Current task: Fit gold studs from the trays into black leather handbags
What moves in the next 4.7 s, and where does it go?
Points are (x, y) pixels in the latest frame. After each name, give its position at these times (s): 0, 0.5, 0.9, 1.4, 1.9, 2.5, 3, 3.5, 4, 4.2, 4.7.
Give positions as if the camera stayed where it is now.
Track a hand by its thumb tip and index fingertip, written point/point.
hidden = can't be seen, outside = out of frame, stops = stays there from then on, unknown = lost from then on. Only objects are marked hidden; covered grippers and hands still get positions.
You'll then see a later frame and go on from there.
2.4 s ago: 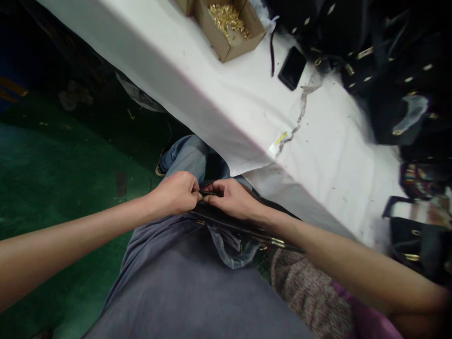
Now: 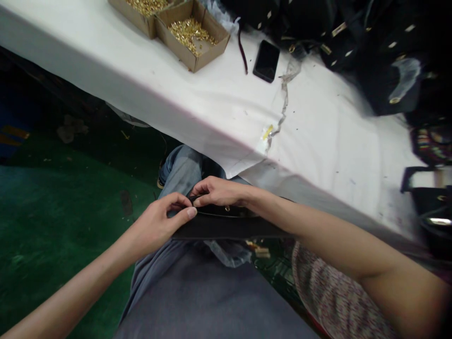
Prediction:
black leather handbag with gold clasp: (222, 222) (227, 233) (229, 230) (230, 219) (237, 220) (232, 220) (234, 233) (231, 249) (229, 247) (228, 251) (227, 251)
left hand: (195, 212)/(191, 206) (205, 233)/(190, 188) (190, 226)/(207, 201) (194, 204)/(199, 184) (220, 192)/(209, 185) (203, 196)/(200, 188) (213, 204)/(197, 205) (201, 201)/(192, 213) (212, 200)/(207, 199) (206, 200)/(207, 211) (208, 203)/(210, 208)
right hand: (197, 206)/(192, 205) (194, 202)/(192, 203) (197, 195)/(194, 198) (199, 190)/(201, 191) (208, 190)/(209, 193) (204, 195)/(209, 195) (202, 189)/(208, 189) (217, 204)/(227, 204) (213, 203)/(217, 205) (212, 206)/(211, 205) (215, 210)/(210, 206)

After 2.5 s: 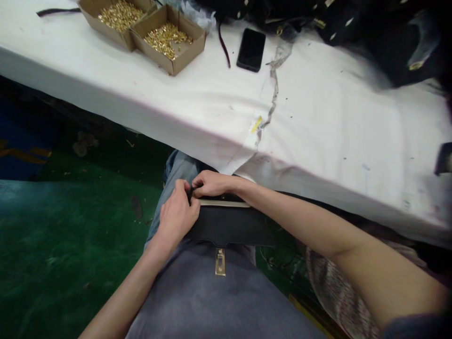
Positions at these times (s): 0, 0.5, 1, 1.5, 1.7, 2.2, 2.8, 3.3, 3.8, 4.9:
black leather handbag with gold clasp: (225, 219) (225, 232) (222, 249) (221, 246) (220, 251) (219, 251) (218, 252) (217, 252) (218, 256) hidden
left hand: (194, 197)/(191, 190) (201, 205)/(187, 206) (191, 202)/(184, 215) (201, 201)/(199, 200) (197, 201)/(199, 211) (200, 204)/(203, 209) (195, 205)/(203, 205) (196, 206)/(203, 205) (198, 208)/(207, 204) unknown
right hand: (196, 196)/(201, 196) (193, 190)/(200, 190) (208, 204)/(217, 203) (205, 203)/(210, 205) (205, 207)/(204, 206) (208, 210)/(203, 207) (207, 208)/(204, 207) (207, 207)/(205, 208) (214, 204)/(219, 209) unknown

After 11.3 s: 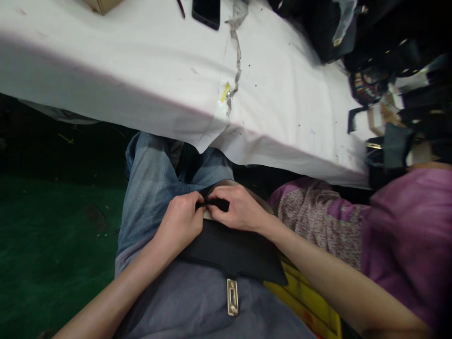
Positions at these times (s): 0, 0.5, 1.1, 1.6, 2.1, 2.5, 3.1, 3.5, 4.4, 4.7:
left hand: (202, 206)/(207, 206) (200, 205)/(207, 193) (203, 199)/(209, 203) (205, 197)/(208, 200) (204, 197)/(206, 201) (205, 198)/(206, 204) (203, 199)/(204, 208) (204, 202)/(196, 215) (205, 204)/(203, 216) (206, 207)/(205, 216)
right hand: (213, 207)/(208, 204) (214, 205)/(209, 204) (212, 200)/(208, 201) (212, 198)/(209, 200) (210, 203)/(207, 201) (213, 194)/(213, 201) (205, 196)/(214, 205) stops

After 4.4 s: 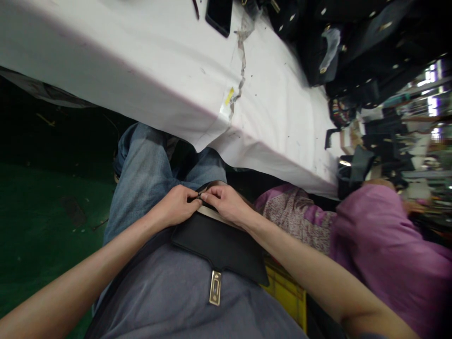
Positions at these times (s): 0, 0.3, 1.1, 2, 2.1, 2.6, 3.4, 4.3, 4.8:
right hand: (201, 194)/(206, 203) (201, 194)/(204, 203) (204, 202)/(200, 203) stops

